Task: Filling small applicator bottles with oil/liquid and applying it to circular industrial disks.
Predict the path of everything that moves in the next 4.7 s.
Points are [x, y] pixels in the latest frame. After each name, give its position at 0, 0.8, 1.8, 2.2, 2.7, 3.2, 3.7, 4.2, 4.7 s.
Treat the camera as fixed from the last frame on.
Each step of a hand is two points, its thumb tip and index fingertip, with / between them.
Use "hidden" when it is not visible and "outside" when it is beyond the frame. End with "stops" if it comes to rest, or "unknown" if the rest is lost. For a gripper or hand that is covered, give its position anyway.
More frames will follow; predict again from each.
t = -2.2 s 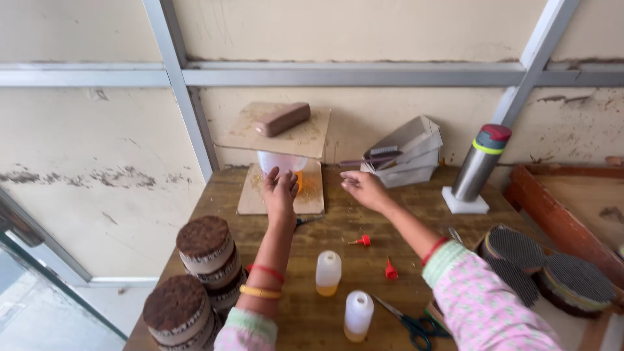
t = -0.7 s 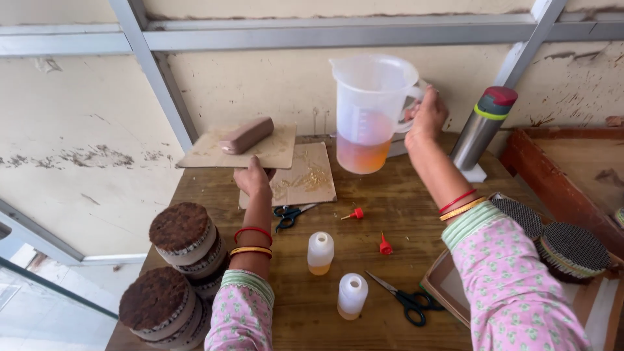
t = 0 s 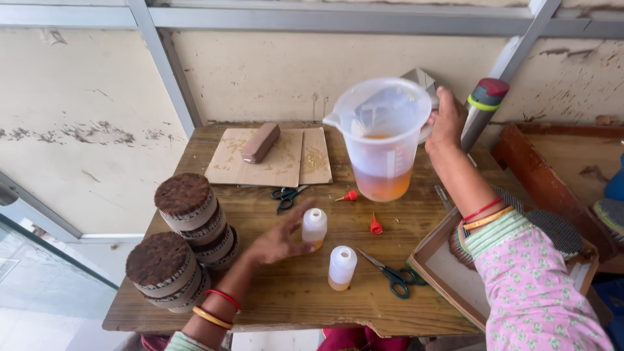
clear plastic measuring jug: [380, 139] [366, 157] [341, 158] [336, 159] stops
small translucent applicator bottle: [314, 229] [295, 220] [293, 219] stops
left hand: [316, 249]/[314, 199] [322, 231]/[291, 197] [319, 234]/[309, 208] stops
right hand: [444, 88]/[438, 99] [408, 96]/[403, 114] [373, 93]/[386, 116] [365, 93]/[379, 117] [361, 92]/[375, 115] stops

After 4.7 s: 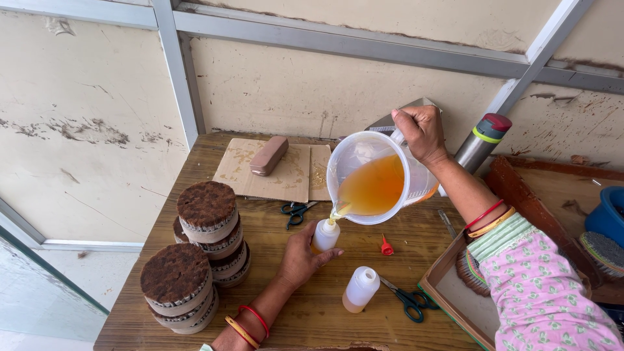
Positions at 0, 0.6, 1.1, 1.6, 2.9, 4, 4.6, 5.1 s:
clear plastic measuring jug: [374, 177] [375, 178] [375, 179] [374, 179] [375, 180] [391, 171] [409, 160] [425, 179]
small translucent applicator bottle: [326, 237] [326, 237] [326, 237] [326, 238] [326, 234] [339, 220] [304, 222] [304, 236]
left hand: [342, 253]/[329, 224] [342, 254]/[328, 223] [343, 254]/[329, 224] [342, 254]/[330, 223] [343, 250]/[331, 221] [358, 232]/[344, 205] [323, 230]/[307, 210] [350, 284]/[323, 243]
right hand: [396, 113]/[408, 137] [396, 113]/[411, 136] [395, 115]/[408, 138] [396, 116]/[409, 138] [400, 117]/[412, 140] [434, 114]/[431, 136] [464, 108]/[456, 122] [473, 121]/[463, 139]

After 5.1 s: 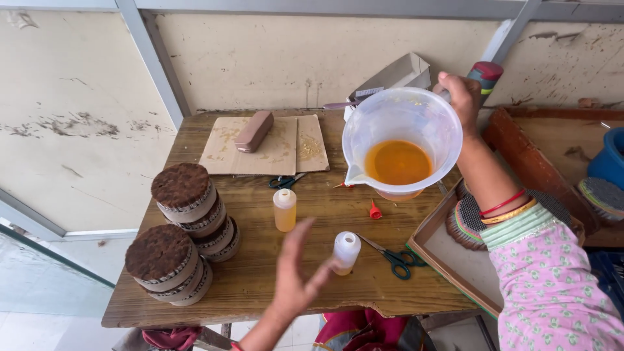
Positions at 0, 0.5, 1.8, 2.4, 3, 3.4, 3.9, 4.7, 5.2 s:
clear plastic measuring jug: [402, 142] [377, 167] [366, 174] stops
small translucent applicator bottle: [345, 253] [322, 243] stops
left hand: [327, 252]/[298, 215] [334, 257]/[320, 228] stops
right hand: [446, 76]/[438, 96] [404, 91]/[409, 115] [380, 98]/[393, 120] [379, 96]/[396, 118] stops

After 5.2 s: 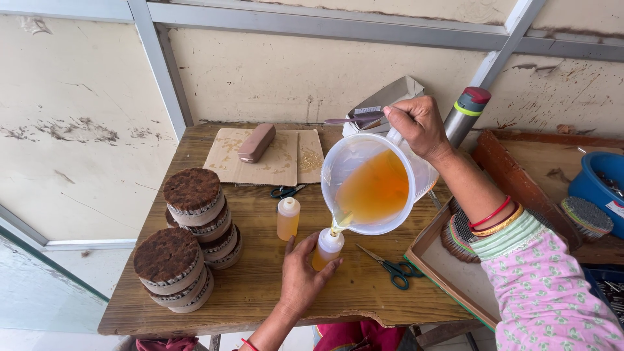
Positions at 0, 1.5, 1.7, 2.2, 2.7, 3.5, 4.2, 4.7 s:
clear plastic measuring jug: [373, 183] [380, 179] [381, 178] [397, 172] [403, 175] [412, 153] [389, 142] [370, 138]
stained cardboard sheet: [252, 157] [252, 157] [252, 157] [252, 157] [252, 157] [252, 157] [252, 158] [253, 126]
brown oblong case: [256, 142] [256, 142] [256, 142] [256, 142] [256, 142] [256, 142] [257, 143] [257, 106]
small translucent applicator bottle: [328, 248] [332, 242] [334, 240] [351, 221] [356, 210] [346, 258] stops
left hand: [340, 263]/[324, 233] [346, 256]/[327, 226] [348, 254]/[330, 225] [367, 236]/[349, 208] [375, 224]/[358, 202] [340, 282]/[320, 241] [247, 173]/[239, 184] [253, 146]/[246, 147]
right hand: [389, 110]/[399, 128] [409, 112]/[416, 134] [414, 113]/[420, 135] [440, 111]/[435, 132] [454, 118]/[449, 130] [471, 110]/[465, 115] [445, 98]/[441, 115] [424, 97]/[420, 112]

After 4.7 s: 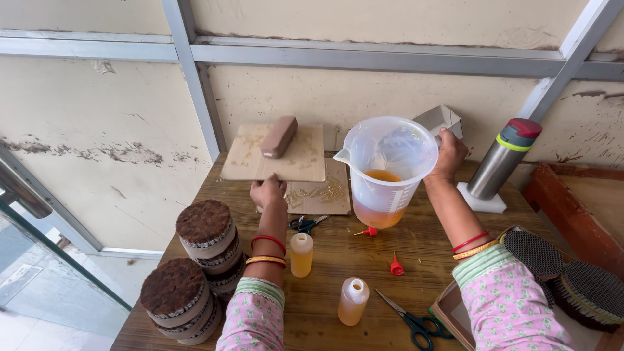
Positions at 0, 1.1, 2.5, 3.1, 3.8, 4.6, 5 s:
clear plastic measuring jug: [387, 170] [331, 165] [316, 168] stops
stained cardboard sheet: [275, 154] [312, 114] [305, 124] stops
brown oblong case: [279, 137] [321, 97] [306, 110] stops
small translucent applicator bottle: [353, 301] [353, 301] [353, 301] [353, 301] [361, 307] [380, 303] [368, 283]
red nozzle cap with thin needle: [371, 232] [371, 232] [371, 232] [359, 219] [366, 293] [383, 286] [375, 272]
left hand: [273, 174]/[267, 174] [306, 129]/[298, 133] outside [354, 306]/[323, 264] [376, 325]/[371, 293] [395, 326]/[397, 315] [382, 304]/[382, 289]
right hand: [445, 130]/[441, 146] [375, 128]/[366, 133] [383, 249]/[379, 240] [355, 227]/[351, 212] [372, 306]/[364, 292] [382, 299]/[371, 288] [376, 286]/[367, 270]

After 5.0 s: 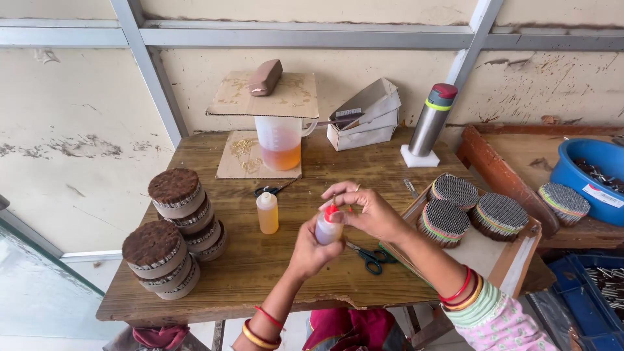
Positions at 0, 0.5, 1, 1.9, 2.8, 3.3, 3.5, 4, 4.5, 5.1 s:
small translucent applicator bottle: [267, 214] [267, 214] [267, 214] [267, 214] [267, 214] [290, 245] [335, 278] [334, 285] [260, 214] [229, 244]
small translucent applicator bottle: [329, 229] [336, 249] [353, 316] outside [307, 247] stops
red nozzle cap with thin needle: [331, 212] [342, 227] [375, 285] outside [308, 229] stops
red nozzle cap with yellow tip: [351, 216] [351, 216] [351, 216] [351, 216] [344, 207] [356, 204] [342, 246] [336, 265] [258, 200] [215, 227]
left hand: [340, 243]/[340, 233] [348, 271]/[349, 258] [363, 346]/[364, 325] outside [273, 214]/[238, 196] [302, 258]/[294, 229] [345, 295]/[344, 265] [353, 298]/[346, 277] [276, 219]/[254, 201] [366, 314]/[355, 290]
right hand: [331, 221]/[324, 212] [337, 244]/[328, 236] [359, 314]/[345, 293] outside [334, 212]/[348, 212] [355, 210]/[345, 198] [349, 245]/[335, 232] [336, 278]/[332, 267] [394, 291]/[387, 263] [497, 207]/[506, 193]

